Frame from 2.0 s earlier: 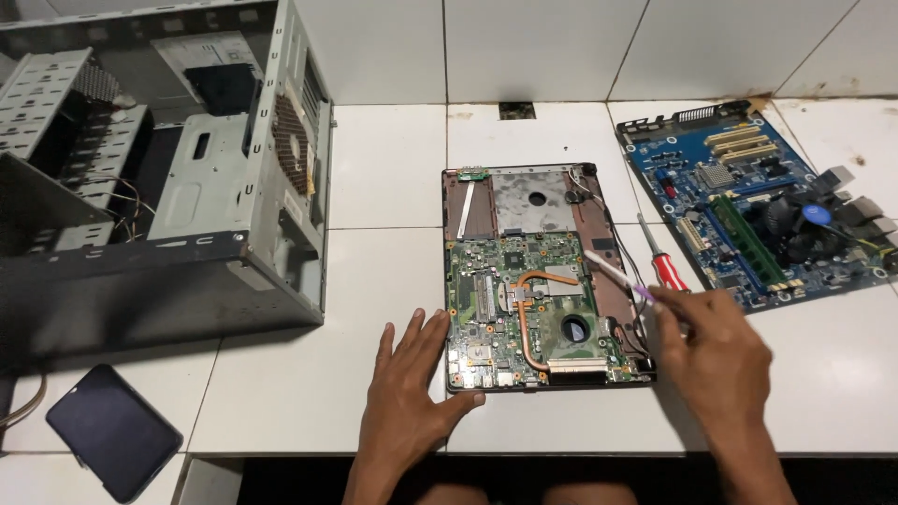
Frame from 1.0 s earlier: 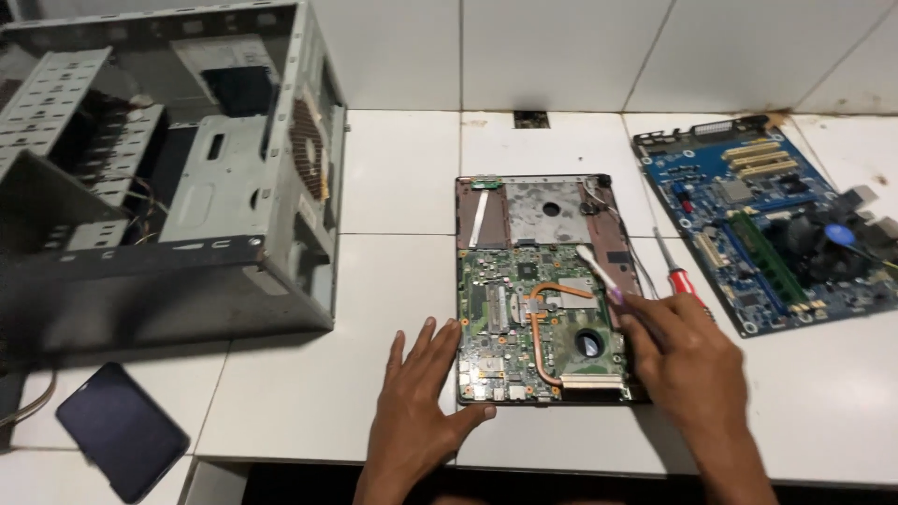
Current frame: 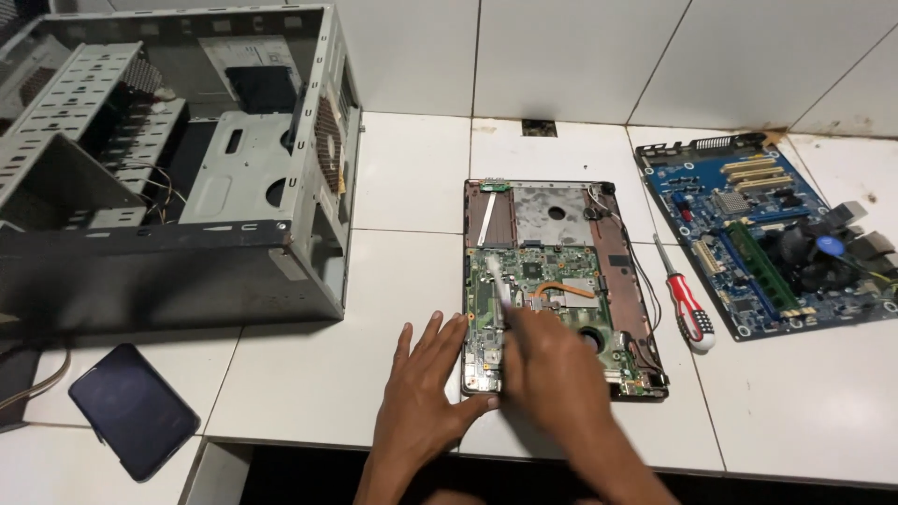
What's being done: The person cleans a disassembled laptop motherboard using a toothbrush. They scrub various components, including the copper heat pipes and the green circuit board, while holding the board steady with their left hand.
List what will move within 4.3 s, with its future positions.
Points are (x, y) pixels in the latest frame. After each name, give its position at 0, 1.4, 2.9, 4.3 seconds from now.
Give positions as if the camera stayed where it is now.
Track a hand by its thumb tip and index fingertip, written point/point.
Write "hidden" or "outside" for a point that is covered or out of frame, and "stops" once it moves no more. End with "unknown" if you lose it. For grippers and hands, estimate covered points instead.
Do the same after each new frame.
white and purple toothbrush: (509, 311) (561, 406) (597, 410) (707, 404)
left hand: (501, 400)/(467, 319) (500, 397)/(468, 315) (502, 395)/(471, 316) (488, 375)/(470, 313)
right hand: (512, 339)/(506, 307) (592, 446)/(579, 402) (642, 441)/(618, 409) (738, 416)/(726, 401)

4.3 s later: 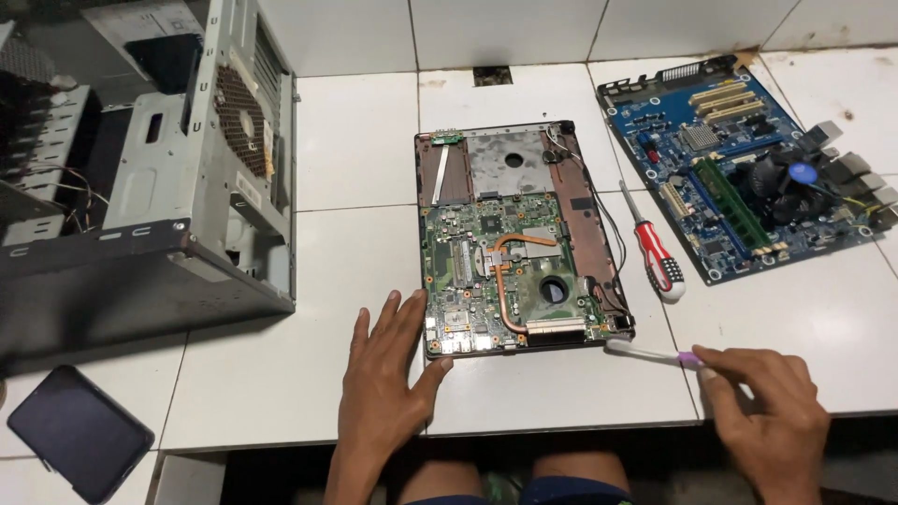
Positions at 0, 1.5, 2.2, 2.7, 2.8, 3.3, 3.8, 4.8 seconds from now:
white and purple toothbrush: (681, 359) (613, 265) (609, 261) (561, 344) (552, 356) (624, 315) (616, 367) (515, 332)
open laptop base with green motherboard: (515, 237) (515, 237) (515, 237) (516, 280) (515, 279) (487, 270) (490, 266) (491, 258)
left hand: (447, 356)/(423, 293) (449, 357)/(433, 300) (447, 358)/(433, 299) (503, 417)/(495, 404) (445, 354)/(450, 324) (463, 351)/(441, 315) (446, 378)/(383, 307) (408, 343)/(381, 274)
right hand: (712, 368)/(699, 355) (631, 300)/(622, 273) (619, 297)/(625, 268) (522, 409)/(575, 350) (492, 445)/(570, 362) (589, 390)/(638, 321) (639, 394)/(622, 356) (533, 372)/(521, 327)

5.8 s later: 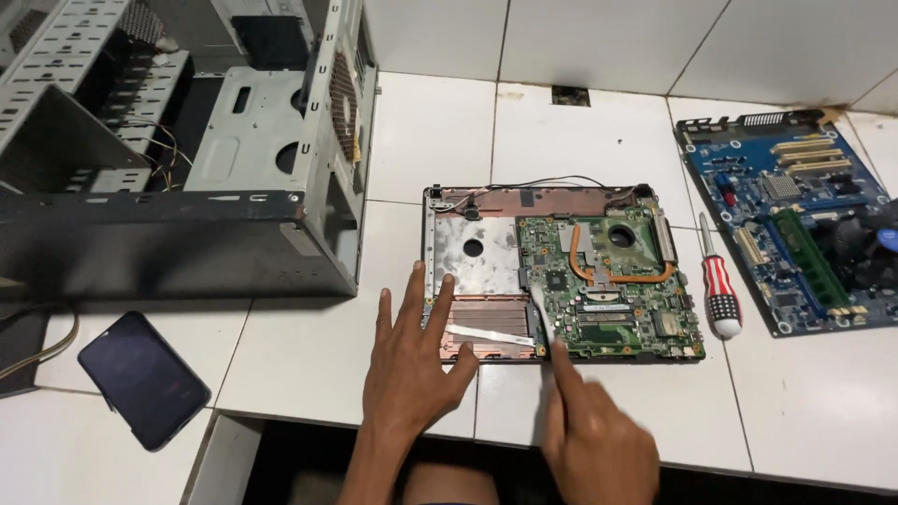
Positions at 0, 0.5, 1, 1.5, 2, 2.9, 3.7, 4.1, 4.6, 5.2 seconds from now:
white and purple toothbrush: (553, 346) (551, 287) (568, 277) (578, 259) (592, 304) (603, 383) (581, 342) (561, 352) (568, 389) (591, 343)
right hand: (554, 385)/(557, 340) (555, 323)/(554, 285) (573, 308)/(569, 272) (586, 285)/(578, 255) (600, 346)/(595, 304) (622, 418)/(611, 382) (596, 394)/(586, 343) (567, 403)/(565, 355) (581, 433)/(579, 385) (594, 397)/(595, 340)

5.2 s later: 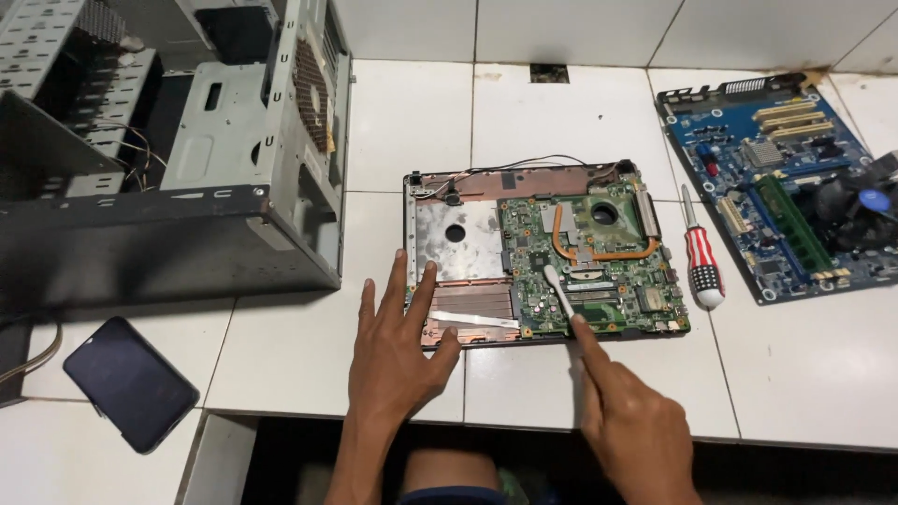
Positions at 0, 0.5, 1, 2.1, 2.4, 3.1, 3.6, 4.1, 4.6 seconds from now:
white and purple toothbrush: (574, 323) (649, 341) (656, 337) (674, 382) (657, 357) (592, 349) (675, 353) (734, 364) (740, 355)
right hand: (579, 376)/(577, 319) (679, 391)/(674, 341) (688, 390)/(675, 338) (703, 420)/(684, 377) (695, 393)/(668, 351) (618, 374)/(600, 346) (691, 369)/(687, 346) (760, 383)/(750, 354) (780, 393)/(758, 349)

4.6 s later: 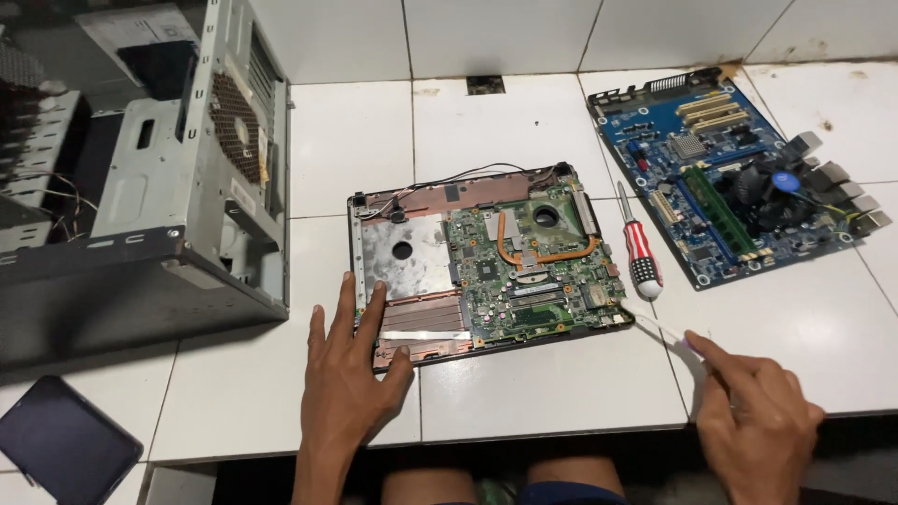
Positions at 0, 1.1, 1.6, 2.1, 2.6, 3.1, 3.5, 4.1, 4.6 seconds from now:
white and purple toothbrush: (685, 342) (634, 310) (624, 402) (632, 367) (579, 357) (587, 325) (570, 308) (585, 284) (615, 319)
open laptop base with green motherboard: (485, 265) (485, 265) (467, 269) (472, 251) stops
left hand: (402, 350)/(382, 284) (410, 349)/(384, 284) (362, 329)/(339, 286) (416, 317)/(365, 270) (474, 345)/(459, 285) stops
right hand: (724, 375)/(698, 335) (650, 352)/(641, 312) (647, 435)/(633, 393) (680, 400)/(641, 354) (621, 401)/(589, 356) (642, 375)/(598, 325) (602, 316)/(572, 306) (583, 285)/(612, 288) (619, 320)/(632, 324)

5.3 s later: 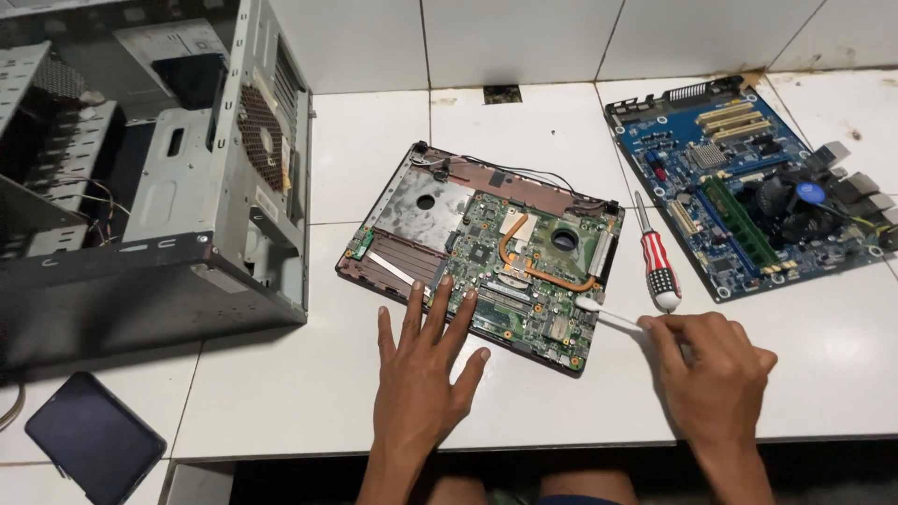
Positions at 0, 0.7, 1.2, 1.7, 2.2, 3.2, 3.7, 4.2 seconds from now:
white and purple toothbrush: (641, 327) (656, 307) (638, 323) (609, 311) (634, 341) (633, 376) (624, 373) (630, 344)
right hand: (648, 325)/(658, 331) (662, 308)/(681, 315) (640, 326)/(655, 324) (607, 318)/(628, 323) (650, 349)/(657, 347) (644, 388)/(655, 387) (634, 384)/(641, 382) (644, 355)/(654, 358)

